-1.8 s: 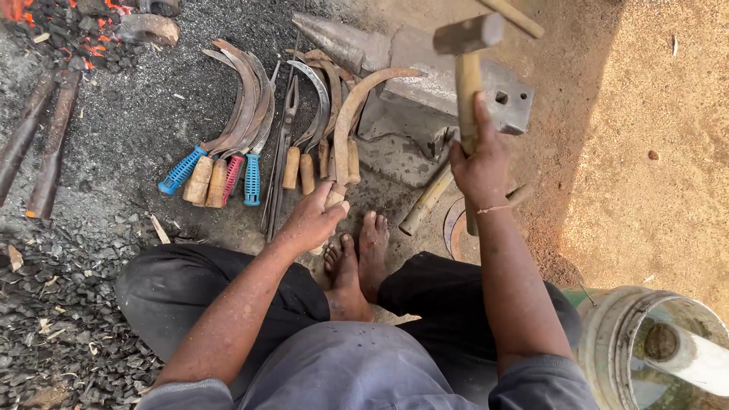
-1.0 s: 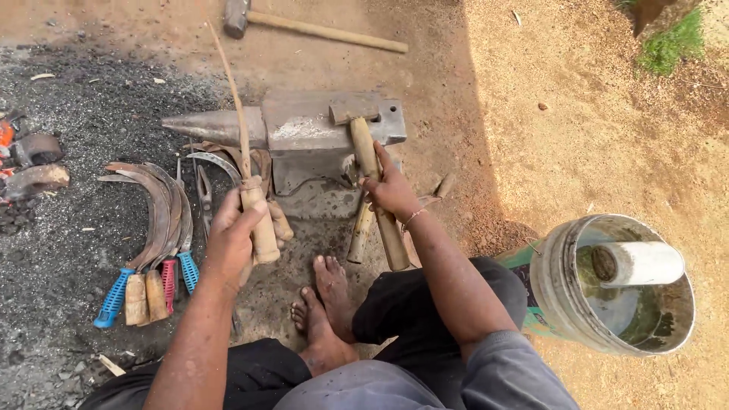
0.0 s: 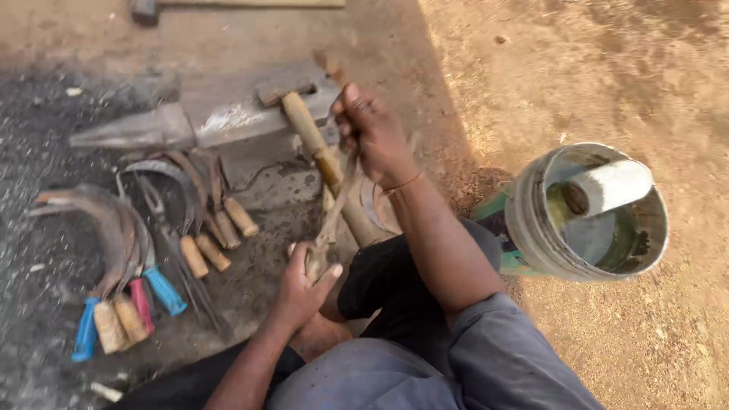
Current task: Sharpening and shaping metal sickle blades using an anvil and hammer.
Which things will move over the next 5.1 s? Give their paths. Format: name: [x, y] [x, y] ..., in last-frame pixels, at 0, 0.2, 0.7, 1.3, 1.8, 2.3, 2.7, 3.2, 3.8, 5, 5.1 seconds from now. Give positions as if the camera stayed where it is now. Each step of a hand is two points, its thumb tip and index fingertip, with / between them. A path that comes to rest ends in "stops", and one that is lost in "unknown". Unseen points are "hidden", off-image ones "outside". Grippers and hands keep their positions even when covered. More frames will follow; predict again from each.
brown sickle with pale wooden handle: [345, 188] [355, 181] [347, 198] [353, 204] [332, 205] [170, 210] [185, 184] [205, 179] [203, 191] stops
thin rusty orange sickle with wooden handle: [319, 246] [319, 246] [319, 246] [319, 246] [319, 246] [319, 246] [319, 246] hidden hidden [380, 204] [371, 229]
left hand: [337, 267]/[316, 242] [313, 258]/[315, 243] [301, 265]/[318, 249] [335, 258]/[339, 269] [304, 252]/[308, 249] [214, 272]/[202, 274] [205, 216]/[199, 220] [216, 208]/[190, 199] [199, 249]/[185, 235] [269, 265]/[241, 209] [281, 301]/[284, 276]
right hand: [352, 87]/[340, 109] [361, 104]/[342, 92] [363, 117]/[351, 111] [352, 117]/[354, 136] [328, 126]/[325, 135] [313, 154]/[308, 128] [354, 150]/[357, 128] [360, 152]/[363, 131] [420, 108]/[421, 94] [396, 208]/[397, 197] [379, 245]/[381, 231]

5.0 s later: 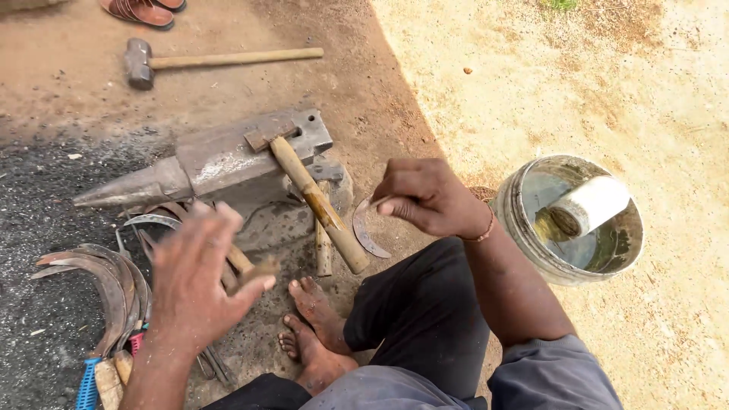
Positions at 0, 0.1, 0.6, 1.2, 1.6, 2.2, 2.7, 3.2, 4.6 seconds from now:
short hammer with thick wooden handle: [305, 184] [305, 184] [305, 184] [278, 166] [248, 202] [253, 154] [265, 178] [259, 146] [250, 176]
thin rusty orange sickle with wooden handle: [362, 208] [356, 229] [216, 192] [217, 167] [212, 160] [221, 161] [225, 167] [209, 176] [210, 170]
left hand: [267, 284]/[238, 231] [281, 319]/[283, 296] [250, 274]/[219, 252] [232, 210]/[230, 202] [235, 208]/[232, 203] [238, 211]/[231, 204] [237, 219]/[227, 211] [207, 246]/[206, 216] [218, 231]/[211, 204]
right hand: [376, 210]/[377, 202] [365, 242]/[365, 232] [305, 168]/[316, 135] [294, 212]/[292, 148] [282, 220]/[246, 176] [277, 202]/[255, 151] [291, 208]/[262, 162] [283, 187]/[264, 138] [280, 218]/[252, 170]

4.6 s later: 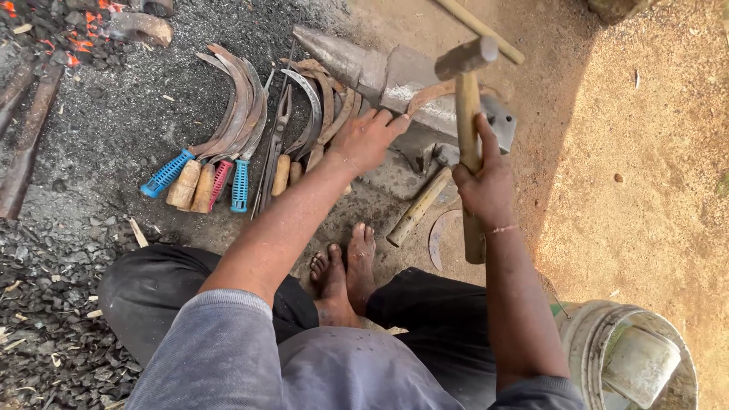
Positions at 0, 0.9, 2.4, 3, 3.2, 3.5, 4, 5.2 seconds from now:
short hammer with thick wooden handle: [469, 128] [457, 136] [480, 140] [521, 131] [492, 125] [474, 124] [475, 165] [489, 115]
thin rusty orange sickle with wooden handle: [426, 95] [421, 93] [433, 122] [397, 107] [394, 105] [398, 106] [437, 89] [398, 95]
left hand: [385, 143]/[403, 120] [403, 143]/[403, 144] [389, 176]/[384, 164] [357, 184]/[374, 153] [357, 184]/[373, 153] [358, 179]/[378, 149] [422, 178]/[410, 146] [364, 178]/[375, 149]
right hand: [455, 177]/[472, 124] [459, 167]/[474, 113] [469, 186]/[489, 132] [497, 171]/[532, 128] [487, 174]/[500, 125] [467, 167]/[483, 118] [467, 205]/[490, 158] [474, 155]/[496, 103]

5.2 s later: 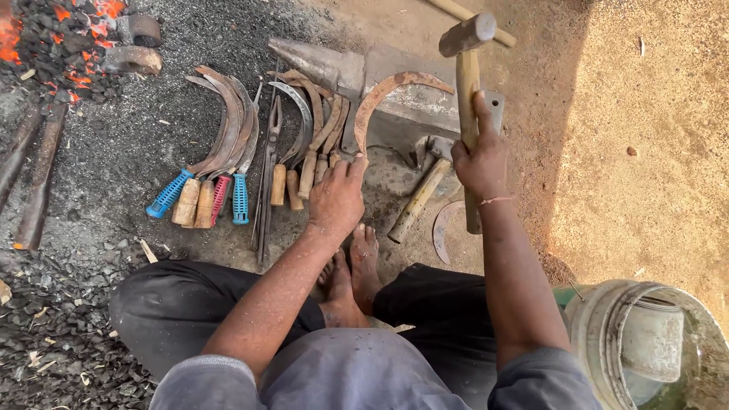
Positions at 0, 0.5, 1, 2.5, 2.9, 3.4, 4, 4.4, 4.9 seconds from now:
short hammer with thick wooden handle: [469, 102] [481, 123] [470, 158] [473, 171] [480, 164] [468, 142] stops
thin rusty orange sickle with wooden handle: [371, 99] [367, 95] [402, 85] [388, 105] [351, 119] [332, 131] [336, 120] stops
broad spotted sickle with dark handle: [447, 212] [447, 212] [447, 212] [447, 212] [447, 212] [447, 212] [447, 212] [478, 181] [503, 161]
left hand: [351, 185]/[358, 155] [348, 185]/[353, 153] [406, 177]/[390, 149] [365, 190]/[358, 180] [335, 198]/[326, 189] [320, 172]/[306, 169] [297, 194]/[289, 186] [332, 216]/[321, 206] [311, 229]/[300, 218]
right hand: [457, 146]/[470, 91] [469, 165]/[488, 115] [461, 195]/[480, 141] [462, 194]/[484, 143] [497, 169]/[496, 151] [469, 216]/[473, 212] [454, 233]/[454, 233] [446, 213]/[449, 213] [458, 178]/[468, 189]

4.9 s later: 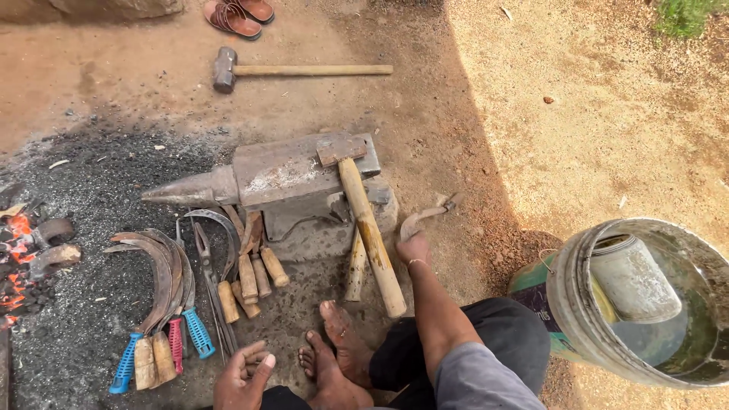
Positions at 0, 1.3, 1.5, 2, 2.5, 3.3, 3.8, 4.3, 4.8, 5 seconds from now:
short hammer with thick wooden handle: [362, 211] [362, 211] [362, 211] [363, 234] [496, 126] [356, 234] [451, 197] [456, 164] [428, 220] [494, 192]
broad spotted sickle with dark handle: [412, 220] [259, 377] [168, 380] [194, 332] [203, 320] [259, 312] [252, 318] [216, 311] [227, 321] [225, 319]
left hand: [269, 357]/[259, 346] [362, 381]/[336, 305] [285, 327]/[313, 305] [266, 326]/[277, 310] [272, 324]/[281, 312] [296, 325]/[290, 311] [290, 327]/[288, 313] [281, 316]/[289, 305] [295, 316]/[299, 305] [291, 318]/[294, 308]
right hand: [401, 231]/[418, 235] [389, 317]/[401, 307] [301, 353]/[277, 327] [355, 254]/[361, 230] [542, 128]/[517, 124] [366, 264]/[365, 229] [462, 194]/[442, 175] [429, 196]/[457, 156] [387, 221]/[404, 187] [541, 183]/[501, 184]

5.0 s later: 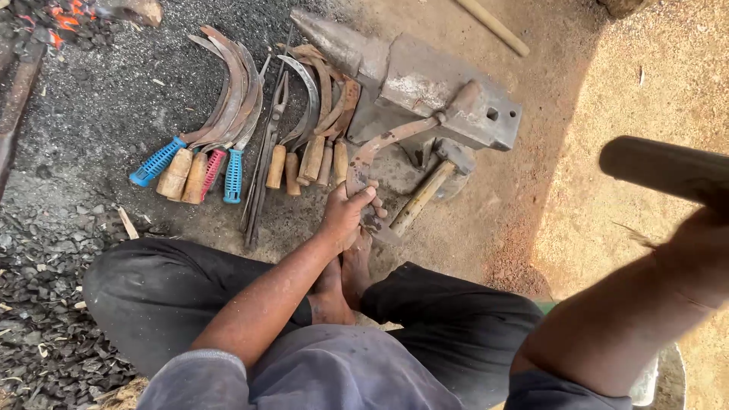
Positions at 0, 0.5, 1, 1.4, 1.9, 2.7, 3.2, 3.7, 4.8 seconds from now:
short hammer with thick wooden handle: [689, 173] [674, 193] [572, 128] [478, 156] [670, 156] [531, 140] [467, 150] [449, 131] [537, 154]
broad spotted sickle with dark handle: [371, 147] [371, 147] [375, 148] [375, 148] [377, 160] [384, 155] [376, 154] [342, 134] [326, 103]
left hand: [372, 190]/[374, 185] [367, 193]/[368, 189] [375, 194]/[375, 186] [373, 196]/[372, 189] [367, 208]/[366, 199] [348, 191]/[352, 172] [352, 198]/[344, 183] [342, 181]/[346, 175] [309, 136]/[296, 139]
right hand: outside/[713, 167] [656, 166]/[708, 141] [504, 183]/[518, 162] [451, 200]/[461, 188] [557, 162]/[570, 161] [487, 192]/[498, 179] [461, 196]/[475, 183] [463, 175]/[477, 159] [476, 200]/[501, 186]

